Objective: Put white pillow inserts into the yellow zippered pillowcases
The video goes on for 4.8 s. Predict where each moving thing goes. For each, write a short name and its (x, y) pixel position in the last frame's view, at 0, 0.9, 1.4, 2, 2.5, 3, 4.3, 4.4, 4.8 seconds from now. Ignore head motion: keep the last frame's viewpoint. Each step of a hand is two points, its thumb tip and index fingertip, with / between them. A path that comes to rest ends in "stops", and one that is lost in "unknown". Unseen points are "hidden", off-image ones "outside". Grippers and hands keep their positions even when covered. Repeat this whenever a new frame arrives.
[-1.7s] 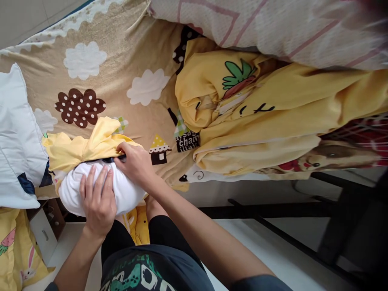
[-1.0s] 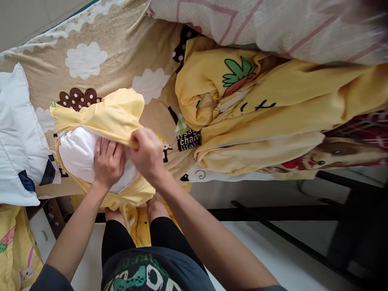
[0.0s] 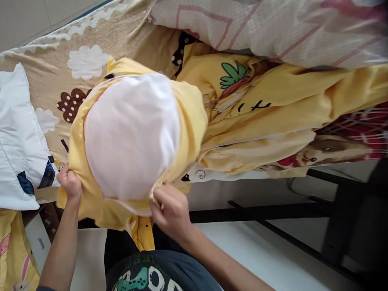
white pillow insert: (130, 137) (130, 166) (130, 175) (131, 177) (124, 168) (134, 177) (109, 156) (113, 151) (119, 151)
yellow zippered pillowcase: (133, 154) (105, 159) (117, 159) (123, 157) (114, 156) (116, 146) (107, 141) (109, 139) (109, 138)
left hand: (71, 170)/(74, 172) (114, 140)/(117, 139) (76, 175)/(82, 167) (68, 190)/(68, 180) (67, 168)/(69, 169) (25, 180)/(35, 173) (142, 153)/(146, 152) (145, 148)/(149, 151) (106, 170)/(105, 169)
right hand: (154, 195)/(162, 212) (148, 140)/(149, 132) (182, 159)/(181, 148) (186, 148)/(177, 135) (161, 139)/(162, 147) (205, 127)/(219, 139) (155, 139)/(166, 149) (155, 136)/(162, 145) (164, 145)/(176, 152)

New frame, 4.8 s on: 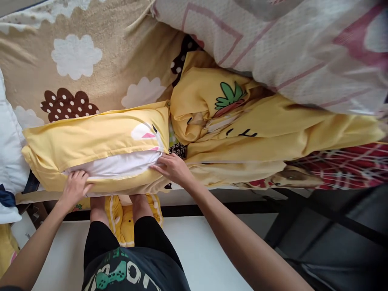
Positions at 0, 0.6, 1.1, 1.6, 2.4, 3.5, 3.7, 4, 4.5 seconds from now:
white pillow insert: (106, 164) (107, 176) (109, 160) (118, 182) (119, 187) (96, 161) (105, 172) (100, 155) (105, 166)
yellow zippered pillowcase: (97, 150) (103, 156) (99, 156) (118, 142) (110, 164) (93, 164) (100, 158) (98, 156) (103, 161)
left hand: (92, 183)/(91, 182) (68, 189)/(64, 200) (65, 161)/(65, 163) (34, 192)/(24, 209) (57, 195)/(53, 205) (27, 189)/(34, 192) (51, 189)/(58, 186) (46, 183)/(51, 179) unknown
right hand: (151, 163)/(162, 170) (157, 174)/(165, 185) (160, 141)/(157, 140) (171, 140)/(172, 153) (171, 168)/(170, 171) (181, 158)/(175, 160) (165, 164)/(154, 163) (159, 163)/(150, 165) (170, 164)/(174, 170)

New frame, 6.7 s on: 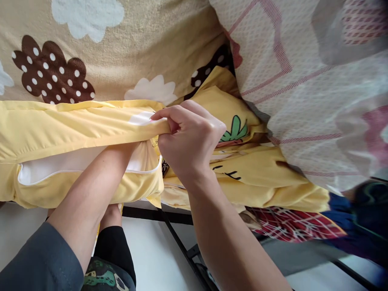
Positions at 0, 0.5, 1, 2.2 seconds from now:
white pillow insert: hidden (74, 174) (74, 169) (86, 174)
yellow zippered pillowcase: (79, 148) (78, 152) (78, 148) (84, 154)

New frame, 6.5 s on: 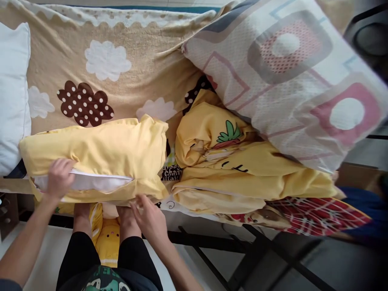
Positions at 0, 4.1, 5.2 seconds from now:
white pillow insert: (94, 181) (85, 169) (98, 171)
yellow zippered pillowcase: (96, 160) (95, 157) (96, 151)
left hand: (66, 168)/(74, 160) (107, 175)/(115, 168) (83, 161)/(86, 164)
right hand: (130, 200)/(132, 197) (163, 114)/(163, 119) (174, 133)/(178, 125)

